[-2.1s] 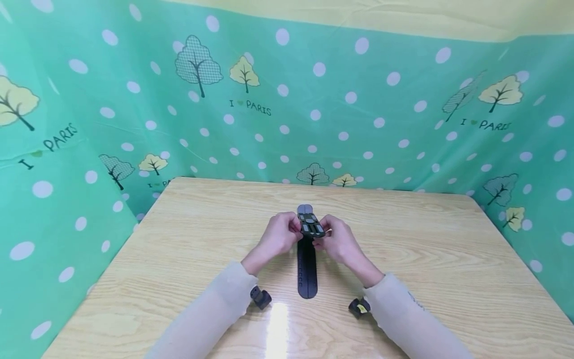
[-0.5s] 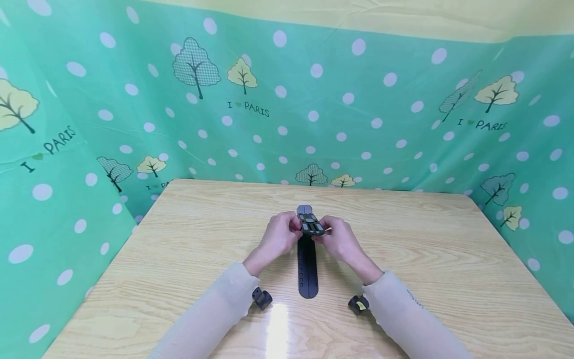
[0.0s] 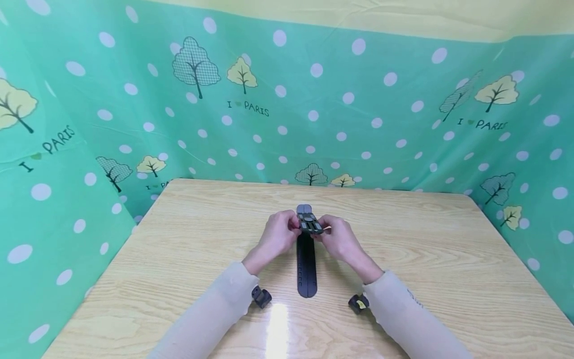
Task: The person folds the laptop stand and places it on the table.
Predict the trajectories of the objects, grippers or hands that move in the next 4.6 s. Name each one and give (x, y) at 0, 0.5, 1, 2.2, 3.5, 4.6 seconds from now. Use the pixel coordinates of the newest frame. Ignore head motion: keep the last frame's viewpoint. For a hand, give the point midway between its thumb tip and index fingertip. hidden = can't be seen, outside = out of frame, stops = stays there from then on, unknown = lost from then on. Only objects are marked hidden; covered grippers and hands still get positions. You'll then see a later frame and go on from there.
left hand: (295, 232) (294, 231) (294, 232) (294, 231) (295, 232) (293, 249)
right hand: (312, 234) (312, 233) (314, 233) (313, 231) (311, 234) (309, 254)

